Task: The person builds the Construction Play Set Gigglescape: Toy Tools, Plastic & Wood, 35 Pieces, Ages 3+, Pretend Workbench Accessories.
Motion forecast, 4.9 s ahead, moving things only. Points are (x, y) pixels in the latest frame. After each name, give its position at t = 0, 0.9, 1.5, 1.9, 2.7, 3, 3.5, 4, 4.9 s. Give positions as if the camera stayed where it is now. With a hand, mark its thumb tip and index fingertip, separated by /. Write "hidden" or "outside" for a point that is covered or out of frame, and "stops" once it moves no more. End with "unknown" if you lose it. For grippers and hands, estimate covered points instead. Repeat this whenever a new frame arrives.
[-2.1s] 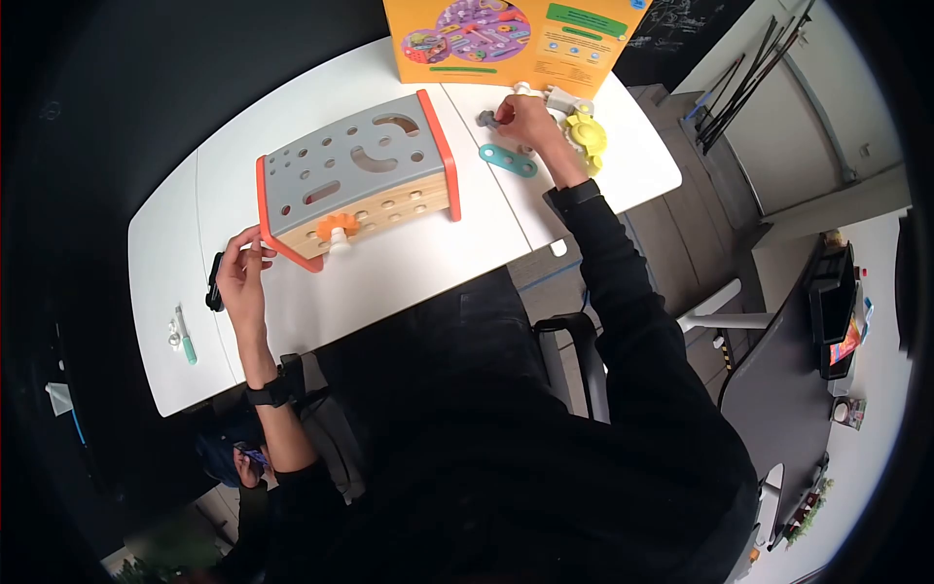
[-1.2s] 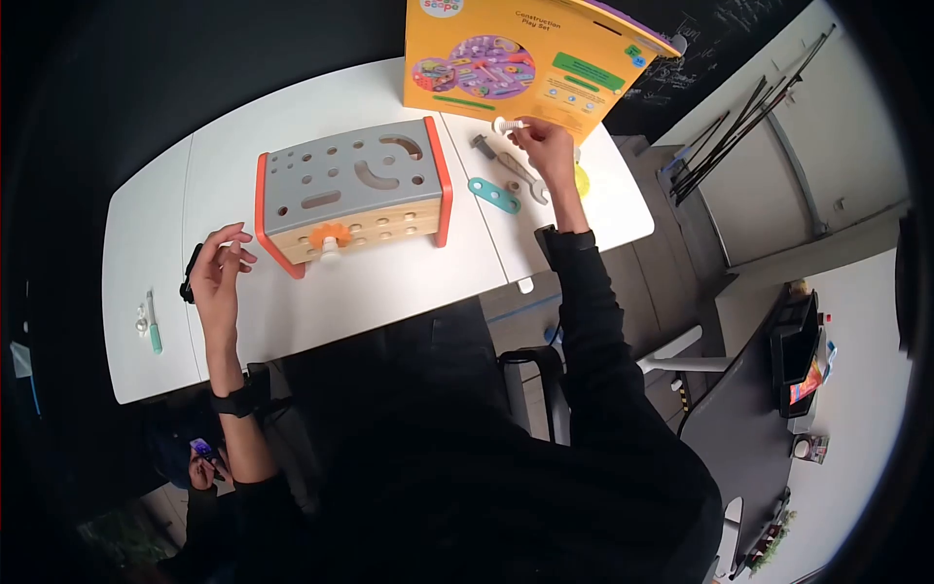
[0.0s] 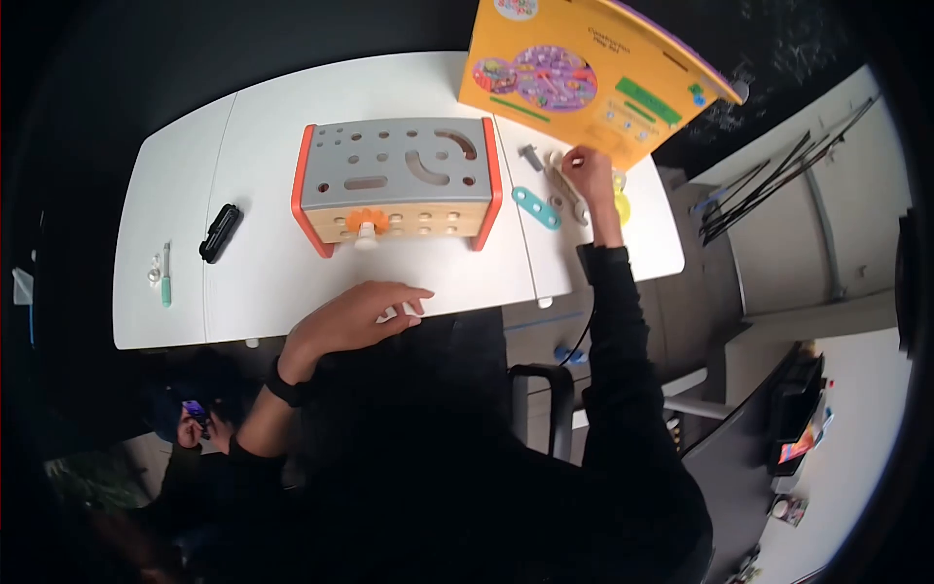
grey toy bolt: (531, 156) (531, 156) (531, 156) (514, 168) (450, 266) (336, 284) (295, 229) (280, 183) (282, 161)
left hand: (413, 315)/(430, 291) (398, 313)/(419, 290) (408, 297)/(424, 280) (412, 302)/(429, 290) (453, 304)/(453, 246) (357, 295)/(357, 278) (316, 226)/(304, 226) (301, 184)/(287, 190) (316, 155)/(300, 161)
right hand: (568, 154)/(568, 152) (558, 159)/(556, 149) (530, 158)/(523, 147) (521, 176)/(507, 158) (434, 285)/(443, 261) (472, 256)/(497, 202) (484, 210)/(500, 141) (492, 158)/(501, 123) (495, 162)/(500, 164)

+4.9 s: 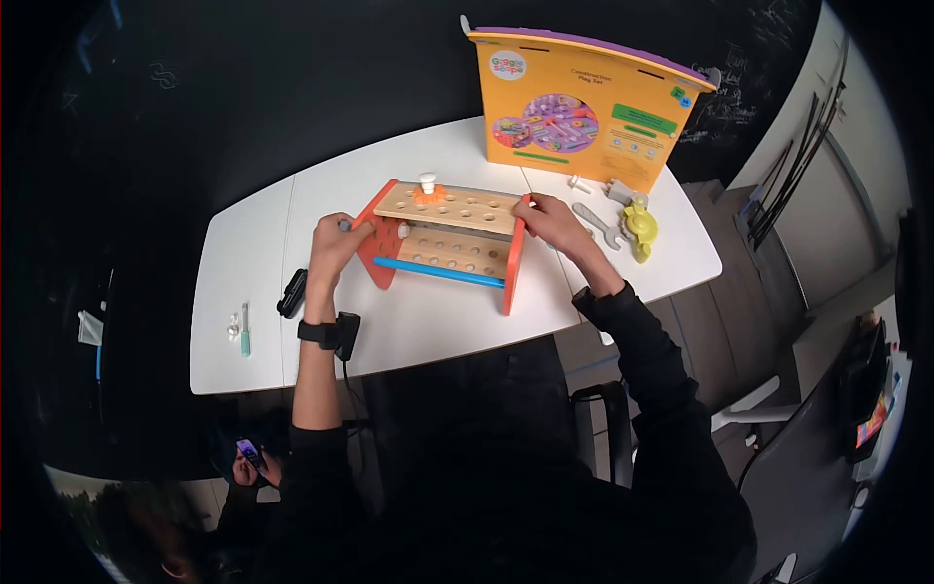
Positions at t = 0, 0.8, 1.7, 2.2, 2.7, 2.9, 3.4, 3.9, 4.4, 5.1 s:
grey toy bolt: (344, 226) (472, 265) (475, 187) (470, 197) stops
left hand: (372, 218)/(360, 225) (441, 224)/(485, 233) (462, 236)/(458, 219) (468, 223)/(462, 199) (461, 220)/(461, 199) (461, 226)/(462, 202) (449, 229)/(446, 201) (453, 233)/(450, 203) (456, 228)/(456, 205) (352, 204)/(359, 207)
right hand: (518, 204)/(527, 206) (463, 265)/(452, 224) (474, 187)/(464, 170) (473, 190)/(466, 186) (472, 187)/(464, 183) (472, 187)/(466, 183) (472, 189)/(466, 187) (470, 189)/(466, 186) (471, 190)/(466, 188) (509, 216)/(528, 189)

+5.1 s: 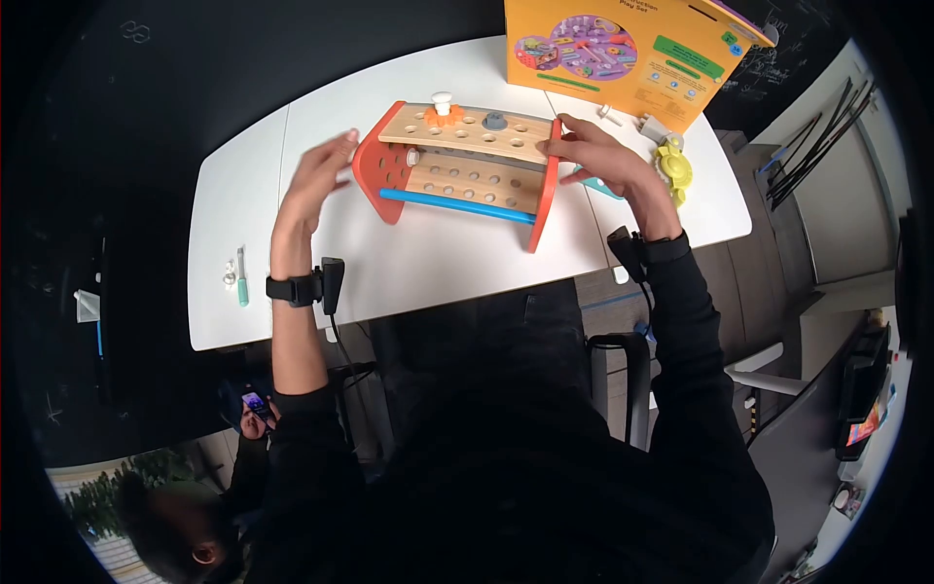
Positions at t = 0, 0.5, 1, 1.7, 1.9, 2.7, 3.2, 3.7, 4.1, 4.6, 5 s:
white toy bolt: (609, 114) (609, 114) (609, 114) (610, 114) (603, 112) (506, 139) (524, 144) stops
grey toy bolt: (495, 121) (481, 149) (485, 196) (486, 207) stops
left hand: (353, 131)/(361, 133) (374, 183)/(358, 154) (377, 231)/(352, 168) (382, 228)/(352, 171) (367, 213)/(326, 170) (520, 146)/(516, 112) (530, 154)/(540, 121) (522, 145)/(516, 106) (492, 124)/(494, 108) (456, 115)/(468, 113) (455, 117)/(467, 115)
right hand: (540, 146)/(559, 116) (542, 168)/(550, 90) (545, 199)/(544, 122) (618, 121)/(609, 103) (610, 126)/(600, 111) (527, 165)/(521, 136) (555, 136)/(548, 124) (531, 143)/(525, 125) (524, 150)/(510, 125) (522, 159)/(519, 99) (519, 153)/(528, 87)

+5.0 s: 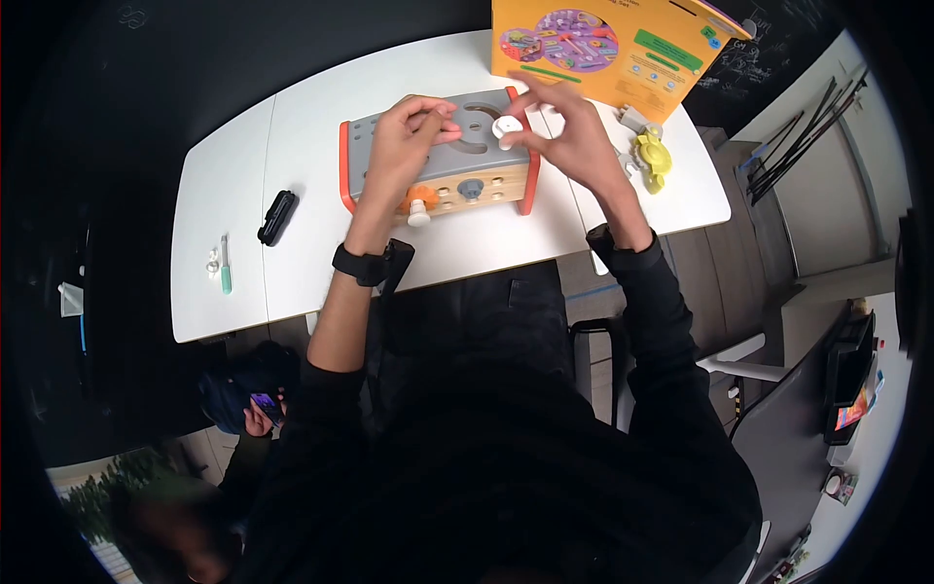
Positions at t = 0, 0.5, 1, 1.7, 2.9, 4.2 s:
right hand: (503, 136)/(514, 75) (508, 140)/(521, 74) (511, 133)/(523, 80) (508, 142)/(516, 90) (507, 138)/(523, 89) (509, 175)/(515, 99)

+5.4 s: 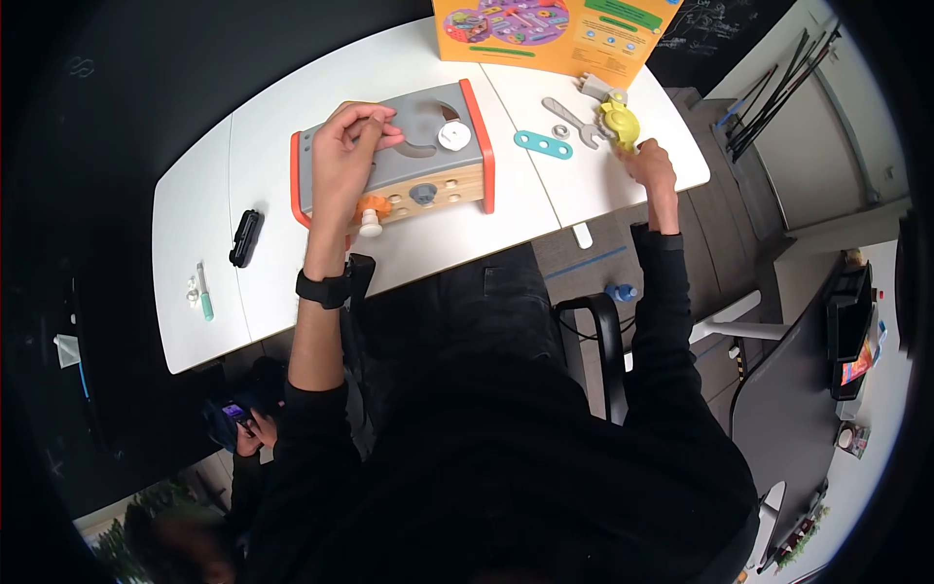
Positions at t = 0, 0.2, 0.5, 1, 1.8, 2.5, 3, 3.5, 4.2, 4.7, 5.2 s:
yellow toy circular saw: (619, 121) (618, 121) (615, 118) (545, 47) (292, 125) (280, 125) stops
teal three-hole strip: (543, 145) (543, 145) (543, 145) (543, 145) hidden hidden (538, 147) (550, 117) (357, 151) (338, 149) (340, 149)
grey toy wrench: (575, 121) (575, 121) (575, 121) (575, 121) (575, 121) (575, 121) (575, 121) (575, 121) (575, 121) (575, 121) (585, 155)
left hand: (381, 109)/(394, 106) (385, 105)/(398, 102) (394, 101)/(404, 99) (410, 98)/(377, 39) (319, 118)/(315, 101) (326, 117)/(319, 102) (300, 140)/(292, 125) (279, 194)/(288, 182) (359, 183)/(361, 145) (356, 181)/(359, 152) (567, 201)/(553, 152)
right hand: (615, 145)/(638, 156) (616, 144)/(630, 166) (617, 142)/(621, 157) (560, 108)/(579, 115) (446, 169)/(442, 108) (459, 140)/(472, 97) (552, 151)/(548, 136) (554, 130)/(557, 116) (384, 165)/(377, 133) (583, 141)/(576, 122) (600, 216)/(597, 181)

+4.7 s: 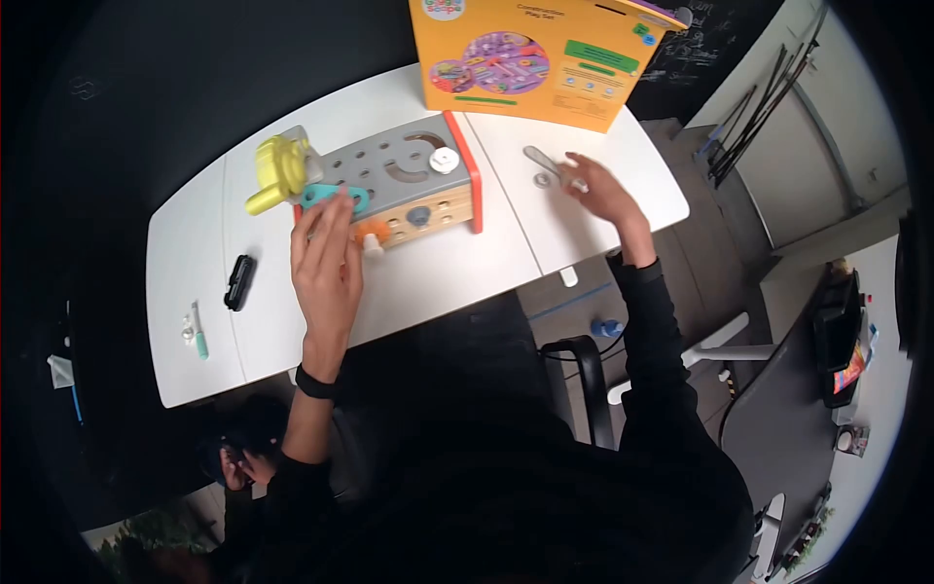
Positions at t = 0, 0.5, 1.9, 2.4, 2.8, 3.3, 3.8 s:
grey toy wrench: (549, 164) (570, 201) (429, 245) (431, 245) (434, 238) (422, 244) (422, 244)
left hand: (354, 232)/(357, 204) (554, 244)/(539, 197) (424, 277)/(422, 245) (421, 297)/(396, 251) (445, 298)/(428, 244) (422, 318)/(427, 279) (329, 297)/(333, 281)
right hand: (568, 185)/(561, 166) (586, 257)/(582, 222) (537, 260)/(545, 253) (540, 259)/(544, 256) (542, 263)/(543, 260) (541, 260)/(539, 256) (539, 259)/(536, 255)

